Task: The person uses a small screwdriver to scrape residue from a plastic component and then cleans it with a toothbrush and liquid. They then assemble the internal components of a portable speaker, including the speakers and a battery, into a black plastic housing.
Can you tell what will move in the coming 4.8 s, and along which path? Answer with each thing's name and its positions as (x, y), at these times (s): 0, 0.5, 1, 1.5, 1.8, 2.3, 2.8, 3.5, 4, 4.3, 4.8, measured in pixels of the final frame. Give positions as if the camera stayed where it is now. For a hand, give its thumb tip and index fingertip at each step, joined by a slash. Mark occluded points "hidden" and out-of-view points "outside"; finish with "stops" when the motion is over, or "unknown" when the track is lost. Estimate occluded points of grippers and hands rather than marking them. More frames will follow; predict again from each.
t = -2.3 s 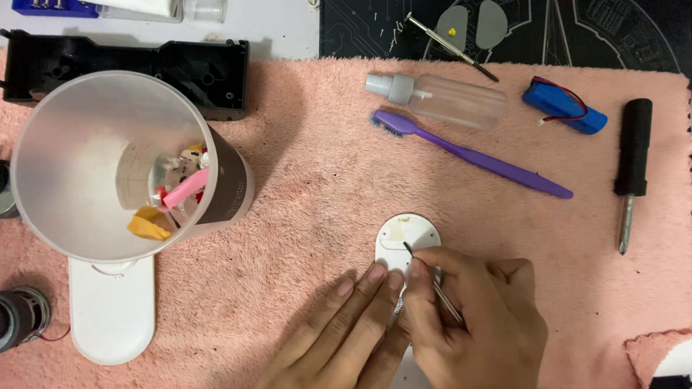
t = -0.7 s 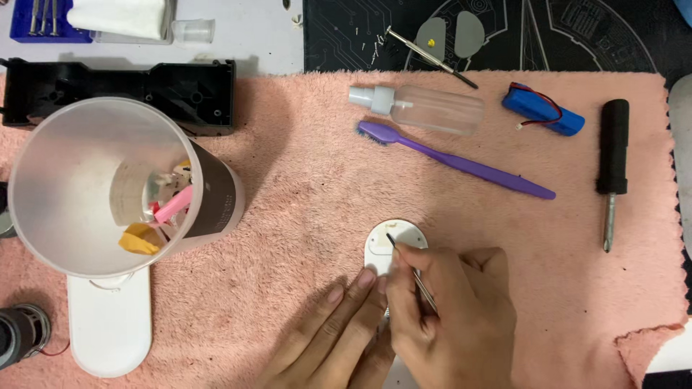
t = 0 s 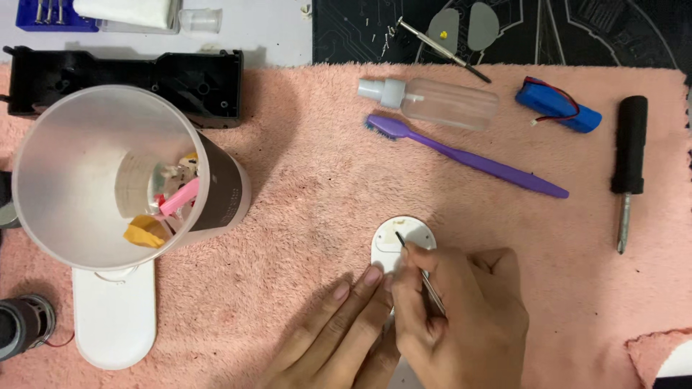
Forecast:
left hand: (393, 334)/(405, 310) (391, 334)/(405, 315) (395, 334)/(409, 310) (396, 344)/(409, 310) (397, 339)/(412, 311) (396, 336)/(414, 308) (396, 343)/(412, 308) (397, 345)/(411, 303) (397, 346)/(408, 298) (394, 340)/(408, 307) (395, 339)/(402, 285)
right hand: (415, 255)/(411, 258) (424, 263)/(412, 268) (416, 255)/(414, 258) (409, 258)/(410, 274) (413, 255)/(410, 269) (414, 261)/(411, 275) (411, 260)/(408, 279) (401, 258)/(408, 283) (407, 253)/(411, 288) (410, 253)/(407, 282) (417, 261)/(406, 276)

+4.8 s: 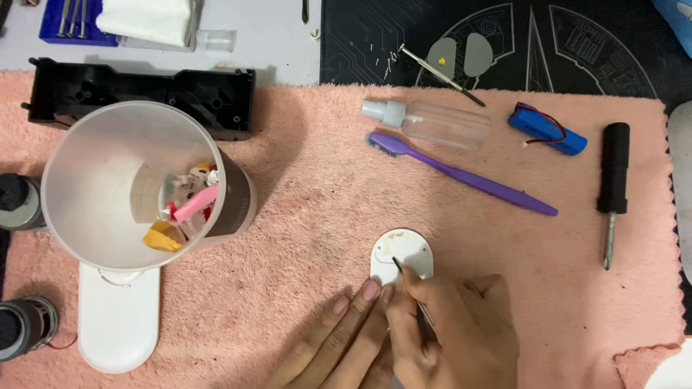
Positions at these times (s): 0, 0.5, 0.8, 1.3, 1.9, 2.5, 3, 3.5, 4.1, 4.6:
white oval plastic plate with printed label: (396, 320) (396, 319) (396, 315) (392, 317) (395, 318) (396, 318) (395, 320) (395, 320) (410, 326) (407, 318)
small silver precision screwdriver: (419, 301) (412, 294) (413, 285) (415, 295) (407, 286) (409, 284) (406, 294) (409, 286) (482, 248) (471, 229)
left hand: (393, 348)/(401, 297) (389, 349)/(407, 312) (397, 348)/(398, 318) (387, 354)/(401, 317) (391, 360)/(401, 330) (392, 357)/(399, 330) (394, 350)/(400, 326) (396, 358)/(400, 328) (436, 370)/(426, 312) (436, 325)/(437, 302)
right hand: (415, 273)/(404, 288) (403, 272)/(401, 289) (405, 267)/(398, 276) (405, 268)/(404, 286) (398, 262)/(398, 284) (396, 262)/(396, 284) (397, 270)/(394, 286) (400, 263)/(399, 284) (481, 257)/(456, 239) (452, 231)/(448, 237)

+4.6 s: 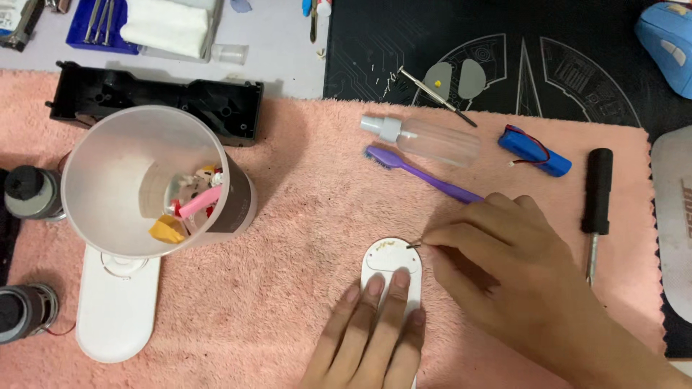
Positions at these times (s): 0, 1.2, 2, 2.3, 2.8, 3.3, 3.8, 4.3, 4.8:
small silver precision screwdriver: (451, 242) (436, 242) (430, 237) (427, 238) (423, 240) (439, 240) (433, 240) (422, 243) (440, 239)
left hand: (414, 331)/(417, 311) (414, 318)/(417, 302) (412, 318)/(416, 305) (410, 324)/(415, 307) (409, 325)/(415, 308) (410, 325)/(414, 309) (409, 329)/(415, 306) (407, 328)/(414, 305) (449, 372)/(417, 309)
right hand: (433, 243)/(429, 248) (417, 234)/(415, 248) (409, 231)/(411, 247) (403, 231)/(406, 248) (399, 236)/(399, 249) (414, 234)/(418, 248) (406, 231)/(408, 247) (394, 237)/(398, 253) (421, 234)/(427, 248)

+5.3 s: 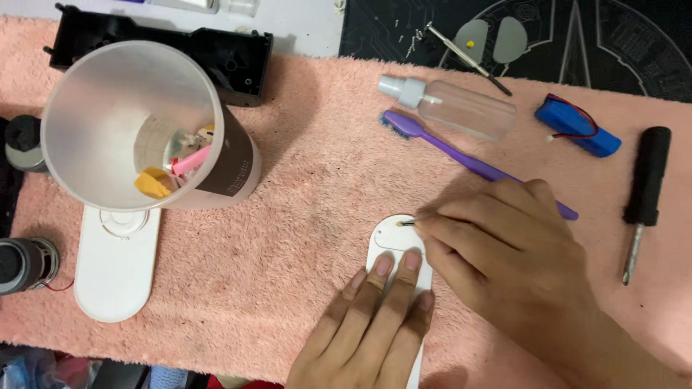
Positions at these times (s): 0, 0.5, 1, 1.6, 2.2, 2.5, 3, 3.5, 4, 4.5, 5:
white oval plastic plate with printed label: (395, 307) (396, 307) (390, 312) (390, 312) (390, 312) (390, 312) (391, 306) (342, 324) (338, 330) (390, 333) (383, 323)
small silver precision screwdriver: (448, 221) (468, 217) (461, 256) (464, 217) (500, 228) (501, 238) (508, 239) stops
clear spray bottle: (449, 106) (449, 106) (449, 106) (449, 106) (449, 106) (449, 106) (443, 93) (516, 312) (561, 273) (427, 367) (532, 145)
left hand: (461, 372)/(427, 291) (461, 362)/(427, 297) (431, 319)/(435, 300) outside outside outside (453, 368)/(390, 279) outside/(314, 315) outside/(306, 321) (344, 384)/(333, 281) (347, 377)/(344, 265)
right hand: (422, 218)/(422, 227) (444, 212)/(451, 219) (440, 283)/(444, 273) (463, 242)/(445, 234) (531, 276)/(512, 253) (541, 320)/(535, 292) (428, 115)/(406, 69) (494, 344)/(469, 254) (523, 312)/(544, 202) (390, 385)/(361, 304) (507, 196)/(504, 85)

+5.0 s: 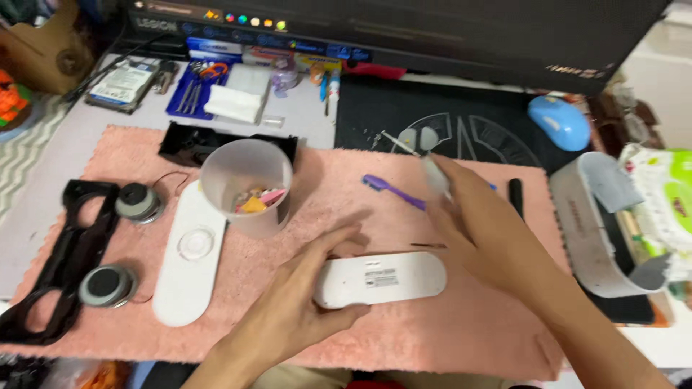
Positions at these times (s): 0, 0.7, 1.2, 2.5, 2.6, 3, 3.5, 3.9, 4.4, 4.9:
white oval plastic plate with printed label: (381, 279) (383, 278) (384, 279) (370, 277) (364, 280) (376, 274) (405, 272) (395, 280) (401, 276) (385, 262)
clear spray bottle: (441, 186) (399, 104) (406, 99) stops
purple toothbrush: (416, 201) (416, 201) (415, 197) (404, 264) (389, 268) (418, 277) (508, 291) (512, 270) (521, 295) (535, 195)
left hand: (364, 308)/(362, 232) (365, 308)/(365, 250) (368, 307)/(369, 251) (341, 308)/(335, 237) (341, 308)/(336, 228) (351, 302)/(348, 225) (428, 289)/(422, 268) (409, 300)/(400, 257) (419, 303)/(414, 248) (384, 248)/(392, 217)
right hand: (432, 206)/(423, 159) (398, 108)/(387, 85) (411, 201)/(411, 191) (379, 277)/(376, 273) (368, 275)/(361, 273) (406, 283)/(393, 279) (489, 292)/(481, 282) (497, 276)/(485, 265) (506, 294)/(495, 283) (543, 208)/(532, 180)

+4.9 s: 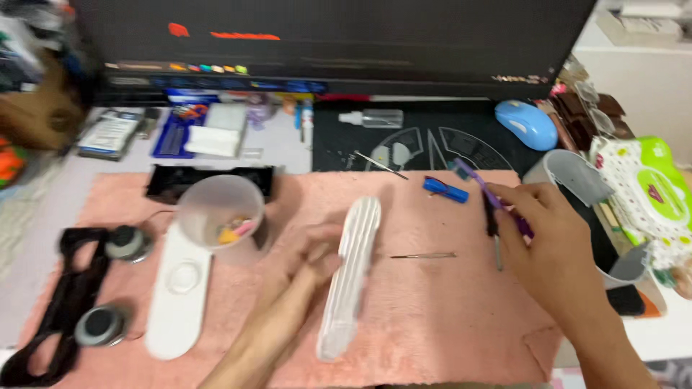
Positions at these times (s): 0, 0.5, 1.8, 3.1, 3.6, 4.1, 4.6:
white oval plastic plate with printed label: (349, 278) (345, 305) (363, 292) (331, 271) (347, 254) (355, 252) (361, 277)
small silver precision screwdriver: (424, 256) (424, 256) hidden (415, 253) (433, 255) (438, 241) (432, 244)
purple toothbrush: (493, 198) (471, 164) (483, 165) stops
left hand: (342, 265)/(349, 234) (321, 265)/(377, 267) (183, 289)/(141, 263) (288, 275)/(323, 259) (294, 258)/(326, 243) (318, 276)/(341, 262) (323, 303)/(332, 242)
right hand: (499, 210)/(486, 184) (473, 164)/(457, 149) (380, 324)/(382, 269) (425, 257)/(419, 245) (460, 274)/(437, 256) (446, 250)/(436, 235) (439, 256)/(424, 235)

